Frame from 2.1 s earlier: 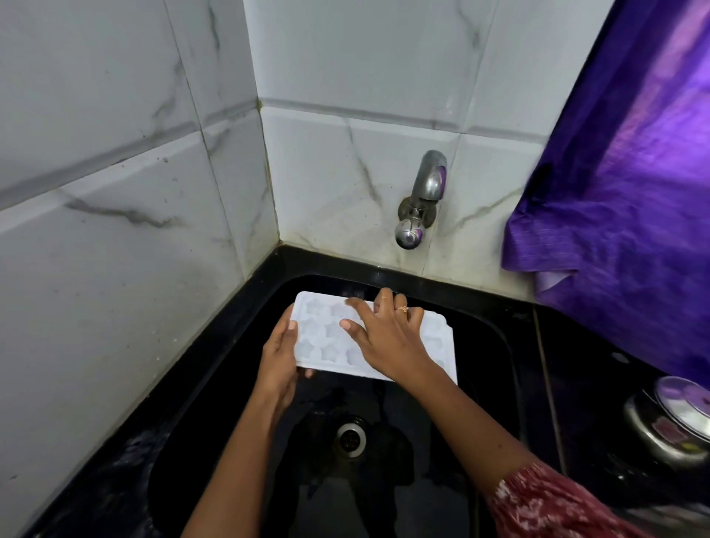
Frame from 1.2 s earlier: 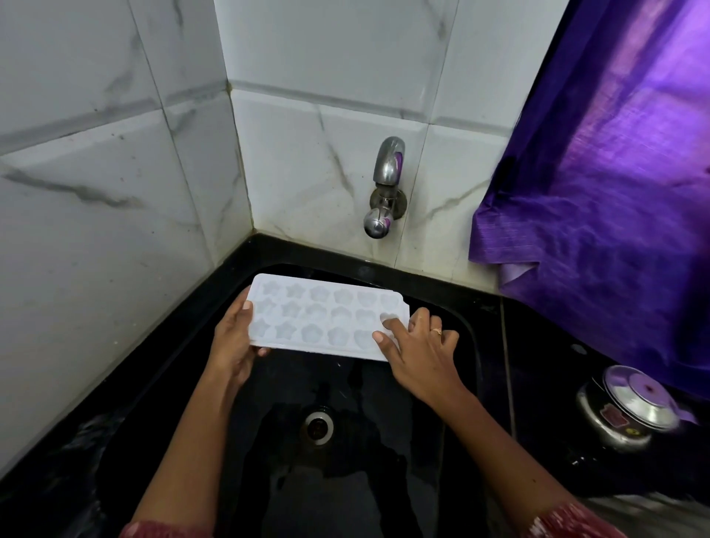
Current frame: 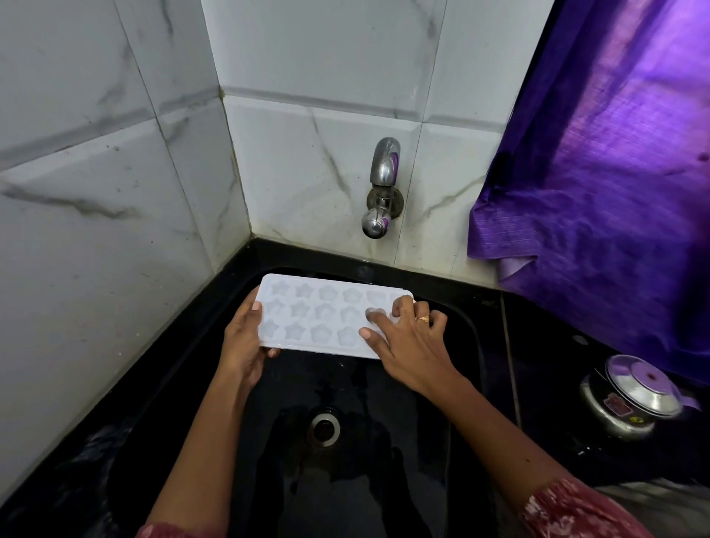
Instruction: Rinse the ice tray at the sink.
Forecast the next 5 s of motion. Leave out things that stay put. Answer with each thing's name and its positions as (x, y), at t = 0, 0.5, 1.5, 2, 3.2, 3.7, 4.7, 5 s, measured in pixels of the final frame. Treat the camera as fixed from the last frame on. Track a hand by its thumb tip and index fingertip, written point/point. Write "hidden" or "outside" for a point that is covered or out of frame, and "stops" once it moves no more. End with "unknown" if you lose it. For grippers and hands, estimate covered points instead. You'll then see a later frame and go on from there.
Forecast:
right hand: (363, 327)/(369, 313) (374, 328)/(372, 320) (346, 320)/(349, 309) (342, 322)/(344, 309) (318, 324)/(322, 313) (320, 321)/(322, 307) (297, 321)/(300, 308) (295, 321)/(301, 304)

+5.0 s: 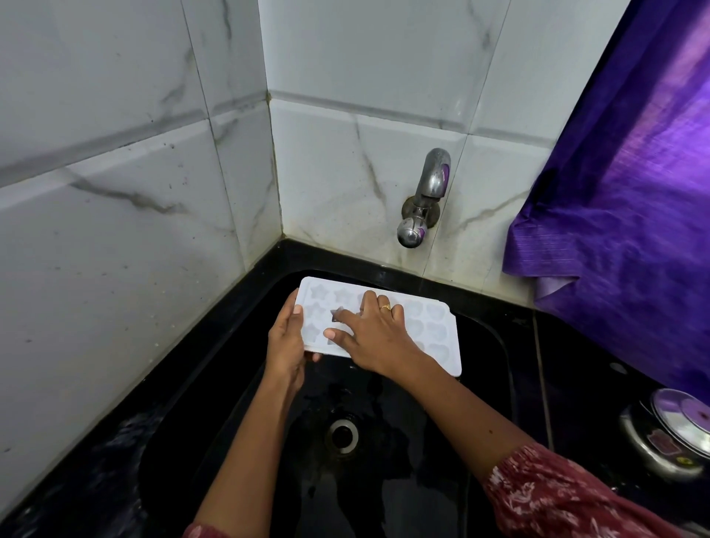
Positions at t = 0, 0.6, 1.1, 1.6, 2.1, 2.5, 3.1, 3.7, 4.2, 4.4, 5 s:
white ice tray: (377, 325) (377, 327) (379, 326) (376, 328) (353, 324) (352, 324) (353, 325) (359, 326) (359, 328) (360, 327) (365, 326)
left hand: (300, 306)/(307, 290) (301, 310)/(306, 293) (301, 309)/(309, 290) (297, 311)/(305, 293) (280, 308)/(289, 294) (277, 306)/(287, 292) (277, 311)/(285, 296) (282, 313)/(290, 298) (283, 313)/(292, 301) stops
right hand: (328, 326)/(332, 309) (314, 324)/(316, 305) (310, 323)/(316, 310) (313, 330)/(314, 307) (400, 361)/(416, 344) (405, 365)/(411, 339) (402, 363)/(412, 340) (389, 363)/(391, 342) (390, 362)/(394, 343) (390, 363)/(394, 344) (387, 358)/(393, 336)

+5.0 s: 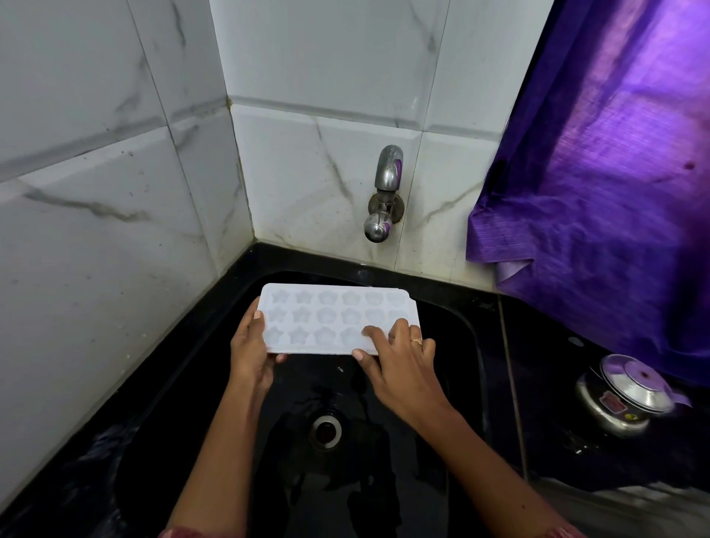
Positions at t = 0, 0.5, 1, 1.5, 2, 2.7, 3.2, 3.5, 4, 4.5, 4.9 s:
white ice tray: (338, 319) (343, 322) (344, 323) (345, 321) (347, 320) (348, 321) (351, 319) stops
right hand: (357, 347)/(363, 326) (342, 356)/(345, 337) (340, 351)/(347, 335) (320, 355)/(324, 331) (320, 350)/(323, 330) (322, 347)/(328, 330) (298, 353)/(305, 327) (300, 352)/(309, 335) (297, 352)/(304, 328) (282, 348)/(287, 322) (274, 345)/(279, 328)

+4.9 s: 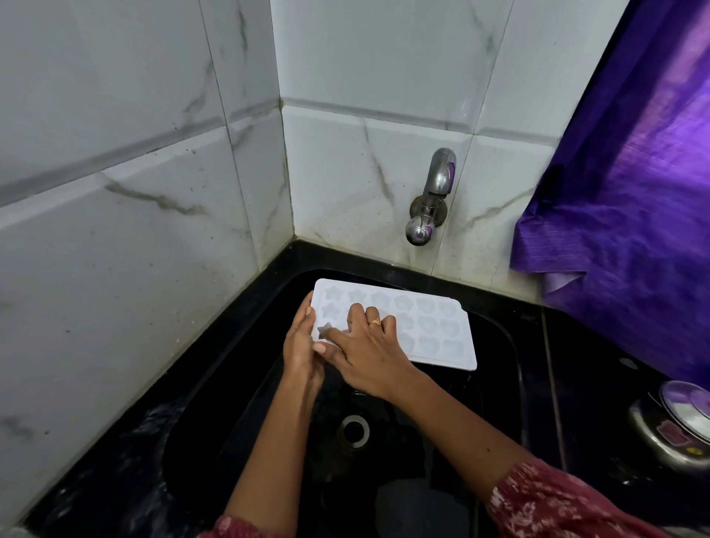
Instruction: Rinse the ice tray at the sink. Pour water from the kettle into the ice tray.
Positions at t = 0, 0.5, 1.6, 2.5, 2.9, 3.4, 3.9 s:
white ice tray: (392, 324) (395, 328) (396, 335) (408, 370) (491, 425) outside outside
left hand: (313, 308)/(319, 293) (316, 311)/(322, 297) (314, 328)/(318, 314) (322, 357)/(320, 340) (391, 388)/(384, 353) (563, 491)/(554, 447) (584, 524)/(556, 474)
right hand: (317, 341)/(319, 325) (312, 346)/(323, 334) (474, 352)/(476, 344) (495, 394)/(495, 388) (587, 444)/(583, 425) outside outside

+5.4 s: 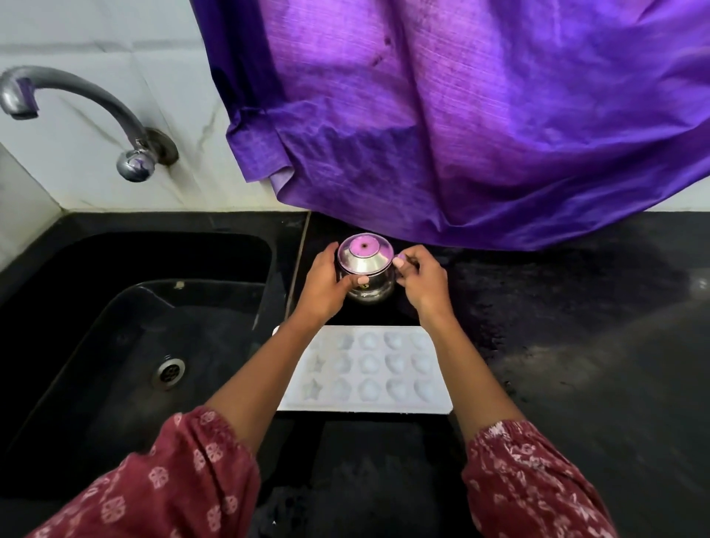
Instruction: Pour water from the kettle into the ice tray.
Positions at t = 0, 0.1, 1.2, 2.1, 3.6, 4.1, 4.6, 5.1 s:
small steel kettle with pink lid: (366, 267) (373, 267) (470, 338) (472, 348) (449, 343) (447, 342) (425, 340) (420, 341)
left hand: (369, 278)/(342, 244) (377, 277)/(346, 238) (313, 433)/(289, 315) (313, 428)/(290, 320) (312, 427)/(289, 318) (311, 425)/(288, 317) (305, 426)/(272, 321) (303, 418)/(271, 321)
right hand: (395, 259)/(394, 261) (403, 257)/(402, 262) (509, 300)/(529, 325) (504, 306)/(527, 328) (476, 298)/(500, 319) (478, 297)/(500, 321) (450, 295)/(475, 315) (438, 295)/(464, 313)

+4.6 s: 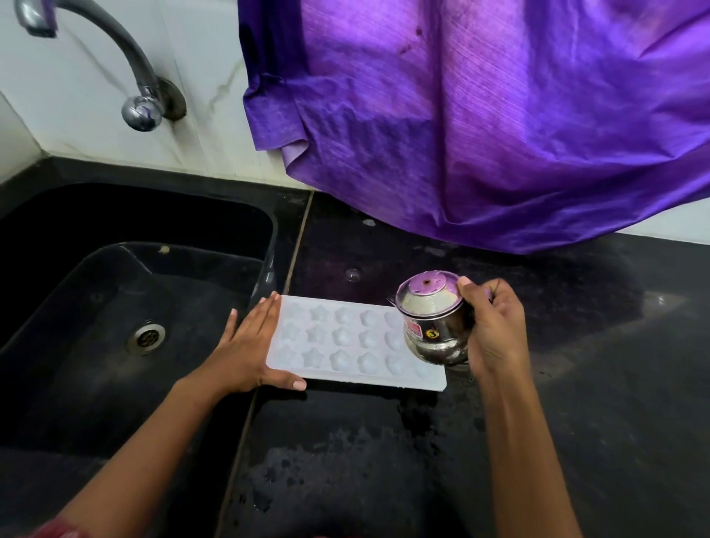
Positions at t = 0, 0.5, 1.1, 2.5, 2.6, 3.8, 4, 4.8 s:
small steel kettle with pink lid: (434, 316) (429, 317) (422, 312) (395, 309) (389, 306) (369, 302) (356, 300) (347, 295)
right hand: (461, 277)/(486, 296) (449, 276)/(475, 293) (453, 274)/(474, 292) (420, 271)/(443, 285) (413, 268)/(435, 282) (390, 262)/(411, 274) (375, 259)/(397, 271) (357, 251)/(379, 266)

